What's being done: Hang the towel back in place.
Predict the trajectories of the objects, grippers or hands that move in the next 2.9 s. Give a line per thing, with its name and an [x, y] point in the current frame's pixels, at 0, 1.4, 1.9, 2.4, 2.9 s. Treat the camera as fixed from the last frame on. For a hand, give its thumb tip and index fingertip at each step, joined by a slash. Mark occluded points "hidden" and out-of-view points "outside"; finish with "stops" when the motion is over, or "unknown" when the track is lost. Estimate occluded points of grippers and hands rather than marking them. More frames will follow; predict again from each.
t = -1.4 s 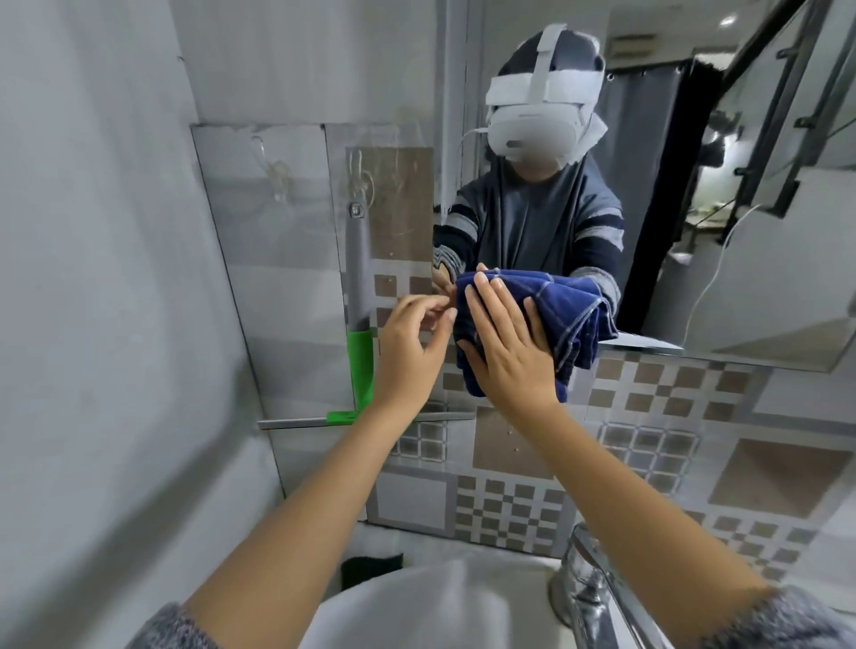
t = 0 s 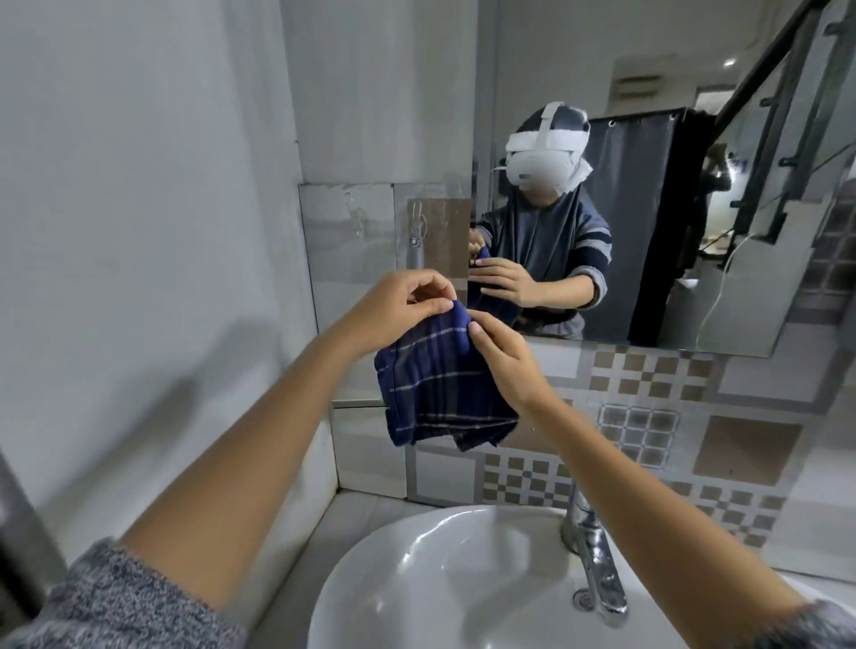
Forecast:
blue plaid towel: [439, 379] [361, 259] [349, 240] [345, 248] [348, 249]
left hand: [451, 302]/[456, 303] [311, 212]/[319, 201] [308, 197]/[325, 186] [329, 212]/[336, 204] [332, 231]/[342, 219]
right hand: [466, 325]/[447, 315] [360, 197]/[355, 191] [361, 178]/[355, 184] [349, 215]/[365, 193] [347, 232]/[354, 219]

